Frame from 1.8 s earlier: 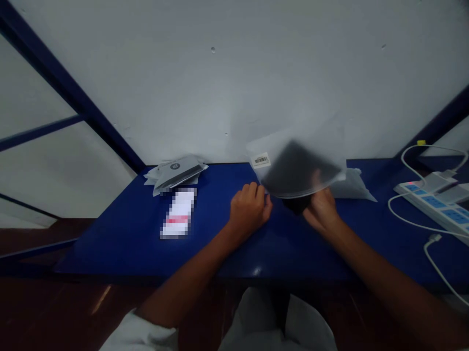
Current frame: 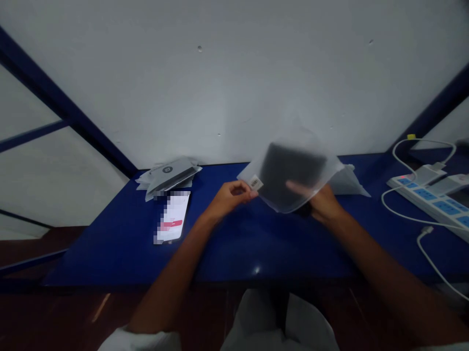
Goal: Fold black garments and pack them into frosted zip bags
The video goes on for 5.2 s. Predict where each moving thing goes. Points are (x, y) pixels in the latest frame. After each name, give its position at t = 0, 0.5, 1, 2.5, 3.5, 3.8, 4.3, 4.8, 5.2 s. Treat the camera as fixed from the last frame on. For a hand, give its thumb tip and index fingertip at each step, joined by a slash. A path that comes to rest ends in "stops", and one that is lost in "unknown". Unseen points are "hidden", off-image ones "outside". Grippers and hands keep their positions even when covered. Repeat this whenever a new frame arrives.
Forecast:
frosted zip bag with barcode label: (292, 171) (282, 179) (279, 200) (270, 190) (265, 194) (264, 191) (238, 174) (236, 173) (234, 173)
black garment: (292, 176) (282, 180) (280, 203) hidden (265, 194) (264, 191) (238, 175) stops
frosted zip bag: (347, 181) (347, 181) (347, 181) (347, 181) (347, 181) (347, 181) (347, 181) (341, 180) (326, 169)
black garment with small white logo: (334, 180) (334, 180) (334, 180) (334, 180) (334, 180) (334, 180) (334, 180) (339, 179) (327, 164)
left hand: (257, 197)/(249, 200) (262, 202)/(244, 159) (267, 213)/(242, 163) (255, 195)/(260, 198) (232, 173)/(226, 171) (243, 191)/(232, 184) (234, 191)/(235, 180) (231, 185)/(231, 179) (240, 180)/(237, 173)
right hand: (287, 184)/(291, 168) (283, 196)/(295, 176) (291, 192)/(298, 183) (288, 190)/(289, 193) (284, 185)/(281, 187) (287, 179)/(281, 179) (318, 198)/(302, 169) (316, 183)/(324, 163) (353, 157)/(349, 152)

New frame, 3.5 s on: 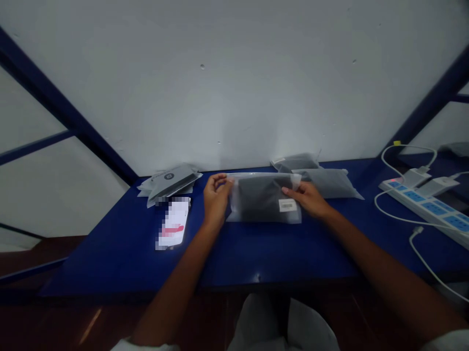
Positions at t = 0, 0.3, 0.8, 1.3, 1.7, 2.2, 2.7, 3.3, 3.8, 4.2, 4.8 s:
frosted zip bag with barcode label: (264, 198) (263, 195) (238, 180) (236, 179) (234, 179) stops
black garment: (264, 198) (263, 195) (238, 181) (236, 180) (236, 181) (233, 179) stops
frosted zip bag: (330, 183) (330, 183) (330, 183) (333, 182) (321, 168) (274, 210) (275, 204) (289, 194) (278, 193) (265, 189) (266, 193)
black garment with small white logo: (328, 183) (328, 183) (328, 183) (332, 182) (318, 170) (274, 212) (273, 205) (287, 194) (278, 194) (265, 191) (264, 195)
left hand: (233, 179)/(226, 177) (243, 196)/(232, 189) (234, 196)/(235, 186) (231, 191)/(231, 185) (240, 186)/(237, 179) (267, 221)/(279, 207) (246, 206)/(254, 205) (260, 211)/(267, 212) (255, 204)/(259, 207) (231, 191)/(235, 196) (245, 198)/(249, 202)
right hand: (282, 189)/(279, 191) (285, 183)/(279, 183) (315, 202)/(299, 173) (312, 187)/(320, 168) (345, 162)/(340, 157) (282, 195)/(286, 193) (281, 214)/(271, 200) (270, 209)/(268, 213) (282, 200)/(280, 204) (301, 186)/(300, 189) (292, 194)/(289, 196)

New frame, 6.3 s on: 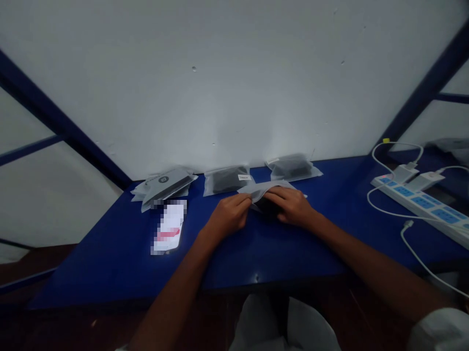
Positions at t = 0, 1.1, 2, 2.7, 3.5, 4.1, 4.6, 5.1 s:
frosted zip bag: (270, 191) (259, 190) (261, 195) stops
black garment with small white logo: (268, 203) hidden (267, 230) (267, 236) (253, 237) (237, 235) (258, 230) (259, 230)
left hand: (246, 205)/(253, 205) (246, 205)/(249, 209) (268, 214)/(268, 199) (264, 222)/(269, 207) (225, 220)/(238, 190) (220, 218)/(224, 216) stops

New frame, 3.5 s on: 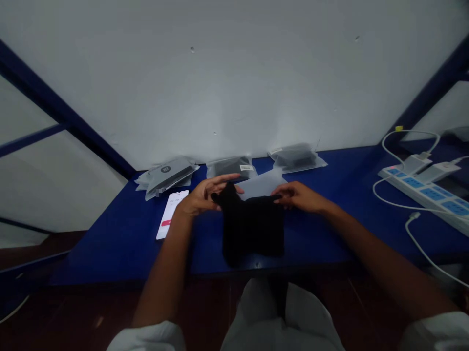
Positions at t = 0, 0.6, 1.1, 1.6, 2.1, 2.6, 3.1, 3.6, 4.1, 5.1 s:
frosted zip bag: (262, 185) (262, 185) (262, 185) (262, 185) (262, 185) (262, 185) (262, 185) (262, 185) (262, 185) (255, 179)
black garment with small white logo: (253, 225) (238, 223) (259, 219) (260, 219) (278, 212) (281, 214) (265, 220) (263, 222) (265, 213) (310, 175)
left hand: (225, 208)/(239, 179) (221, 207)/(225, 205) (223, 207)/(225, 206) (222, 205)/(227, 203) (255, 189)/(246, 167) (273, 227)/(276, 204) (266, 219)/(270, 192) (257, 211)/(253, 200) (260, 210)/(255, 190) (258, 204)/(257, 189)
right hand: (275, 203)/(270, 200) (253, 231)/(243, 201) (321, 206)/(320, 196) (304, 191)/(299, 184) (304, 204)/(301, 195) (310, 199)/(299, 193) (266, 204)/(258, 194) (260, 215)/(255, 220) (267, 210)/(266, 187) (309, 176)/(308, 165)

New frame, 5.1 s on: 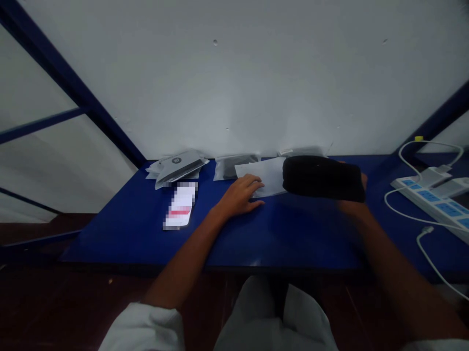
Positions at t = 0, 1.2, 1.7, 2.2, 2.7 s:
frosted zip bag: (265, 177) (278, 177) (279, 173) (272, 170) (267, 173)
black garment with small white logo: (323, 178) (280, 231) (279, 210) (280, 200) (278, 198)
left hand: (266, 202)/(266, 187) (259, 188)/(270, 181) (266, 195)/(275, 177) (258, 189)/(277, 176) (267, 187)/(277, 184)
right hand: (322, 179)/(321, 167) (288, 228)/(278, 230) (293, 205)/(281, 198) (290, 193)/(278, 185) (289, 193)/(279, 179)

